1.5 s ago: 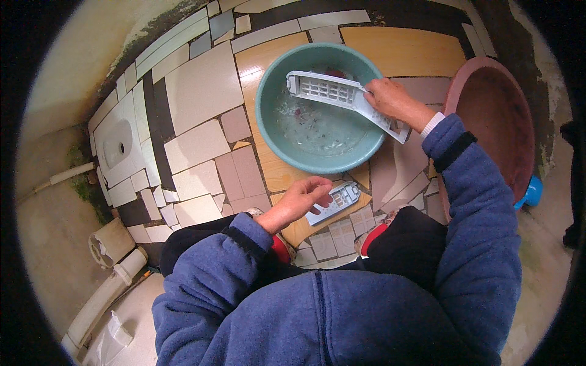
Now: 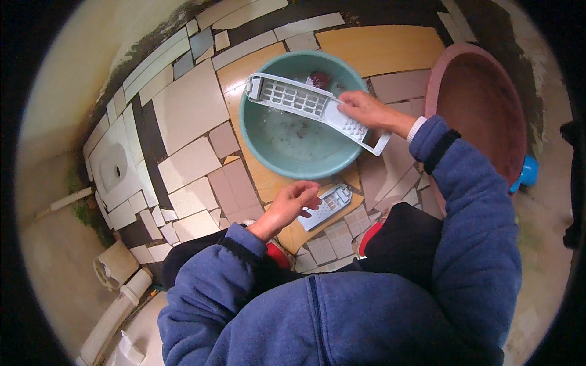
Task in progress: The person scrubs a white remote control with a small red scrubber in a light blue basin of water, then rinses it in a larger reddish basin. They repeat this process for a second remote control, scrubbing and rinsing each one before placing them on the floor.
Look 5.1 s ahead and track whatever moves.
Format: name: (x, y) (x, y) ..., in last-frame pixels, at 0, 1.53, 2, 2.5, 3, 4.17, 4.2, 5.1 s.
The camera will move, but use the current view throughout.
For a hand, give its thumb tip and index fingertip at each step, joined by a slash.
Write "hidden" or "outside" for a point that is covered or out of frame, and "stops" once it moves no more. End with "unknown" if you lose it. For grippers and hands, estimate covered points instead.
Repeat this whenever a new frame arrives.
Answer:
white hinged plastic lint filter: (322, 108) (457, 127) (458, 129) (449, 121) (454, 140) (455, 126) stops
left hand: (315, 188)/(317, 188) (323, 168)/(324, 172) (322, 169)/(324, 173) (325, 169)/(327, 175) stops
right hand: (338, 109)/(339, 112) (458, 138)/(456, 136) (457, 142)/(454, 138) (438, 125)/(455, 108) (451, 149)/(453, 135) (451, 140)/(456, 125) (450, 139)/(455, 124) (441, 139)/(444, 142)

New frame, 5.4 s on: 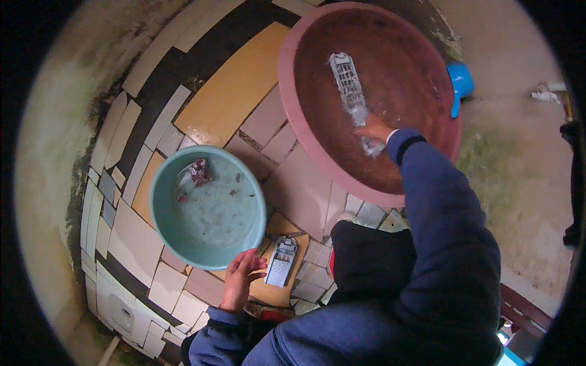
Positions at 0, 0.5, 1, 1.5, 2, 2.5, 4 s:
white hinged plastic lint filter: (356, 105) (343, 101) (351, 108) (370, 109) (348, 84) (238, 132) (156, 239)
left hand: (250, 253)/(257, 250) (250, 252)/(257, 249) (250, 252)/(258, 250) (249, 253)/(258, 252) (241, 255)/(251, 250) (213, 267)/(228, 254) (208, 290)/(204, 268)
right hand: (357, 130)/(361, 121) (347, 124)/(354, 121) (350, 126)/(350, 100) (355, 124)/(355, 105) (340, 101)/(339, 67) (242, 150)/(203, 152) (189, 261)/(198, 255)

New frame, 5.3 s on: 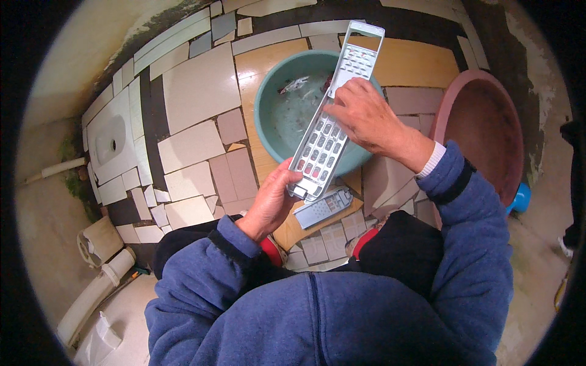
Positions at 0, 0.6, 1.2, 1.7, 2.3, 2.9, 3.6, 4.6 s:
white hinged plastic lint filter: (336, 110) (342, 118) (341, 118) (341, 118) (332, 111) (343, 109) (347, 107) (345, 99)
left hand: (300, 174)/(310, 157) (301, 177)/(310, 162) (301, 176)/(312, 161) (303, 173)/(313, 159) (306, 170)/(314, 155) (312, 178)/(322, 158) (311, 181)/(319, 158) (314, 187)/(322, 161)
right hand: (340, 120)/(334, 114) (332, 141)/(327, 140) (323, 155)/(319, 153) (323, 151)/(318, 148) (318, 166)/(314, 160) (322, 165)/(319, 163) (320, 172)/(321, 167) (323, 178)/(327, 174)

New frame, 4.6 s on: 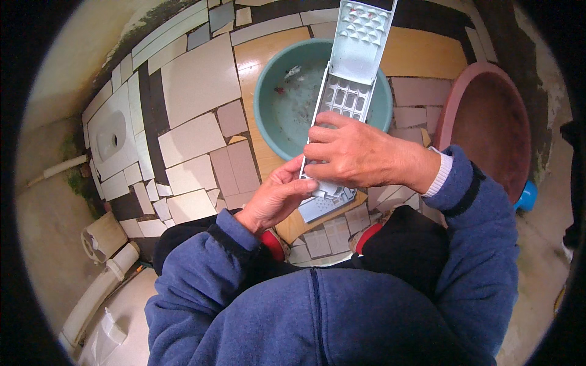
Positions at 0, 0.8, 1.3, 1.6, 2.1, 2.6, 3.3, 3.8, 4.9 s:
white hinged plastic lint filter: (348, 90) (359, 98) (360, 103) (355, 103) (322, 79) (291, 83) (263, 143) (226, 147) (235, 143)
left hand: (315, 183)/(324, 154) (320, 189)/(330, 162) (322, 191)/(333, 162) (321, 189)/(331, 162) (314, 176)/(318, 145) (313, 177)/(306, 139) (303, 162)/(308, 150) (271, 147)/(274, 140) (274, 148)/(280, 147)
right hand: (324, 173)/(328, 168) (334, 179)/(331, 175) (334, 178)/(329, 170) (326, 177)/(322, 172) (348, 104)/(353, 94) (357, 104)/(344, 87) (324, 149)/(307, 139) (333, 124)/(323, 111) (338, 152)/(317, 140)

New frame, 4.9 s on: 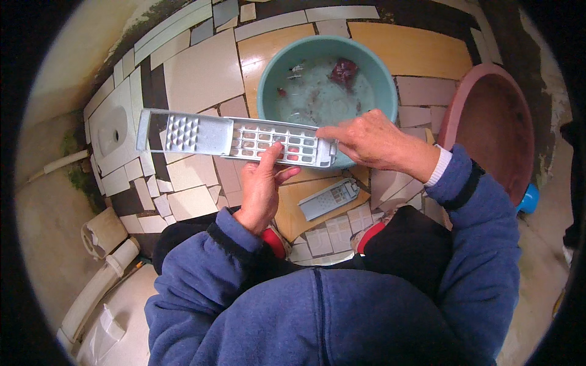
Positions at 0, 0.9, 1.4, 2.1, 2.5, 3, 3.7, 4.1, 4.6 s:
left hand: (278, 144)/(284, 144) (283, 147)/(288, 147) (282, 148)/(287, 147) (281, 149)/(288, 149) (285, 147)/(291, 146) (281, 145)/(287, 143) (290, 160)/(292, 150) (293, 156)/(294, 147) (263, 142)/(278, 142)
right hand: (343, 149)/(322, 137) (343, 155)/(330, 146) (338, 154)/(322, 149) (332, 172)/(326, 169) (329, 136)/(325, 131) (326, 138)/(314, 139) (320, 146)/(305, 141) (321, 146)/(307, 137) (321, 147)/(309, 142)

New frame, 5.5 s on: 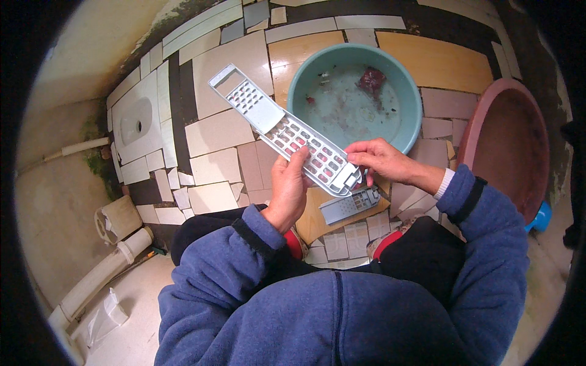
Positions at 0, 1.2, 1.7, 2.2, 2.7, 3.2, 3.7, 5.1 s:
white hinged plastic lint filter: (286, 128) (323, 128) (324, 132) (328, 132) (327, 131) (334, 130) (338, 132) (343, 134)
left hand: (305, 148)/(309, 145) (324, 153)/(338, 161) (327, 157)/(330, 153) (323, 155)/(332, 161) (316, 149)/(337, 160) (298, 143)/(346, 152) (307, 147)/(353, 157) (310, 147)/(354, 161)
right hand: (349, 156)/(339, 161) (358, 142)/(335, 126) (358, 163)/(337, 140) (365, 161)/(337, 138) (364, 165)/(339, 143) (350, 138)/(342, 127) (338, 151)/(333, 132) (350, 145)/(341, 137)

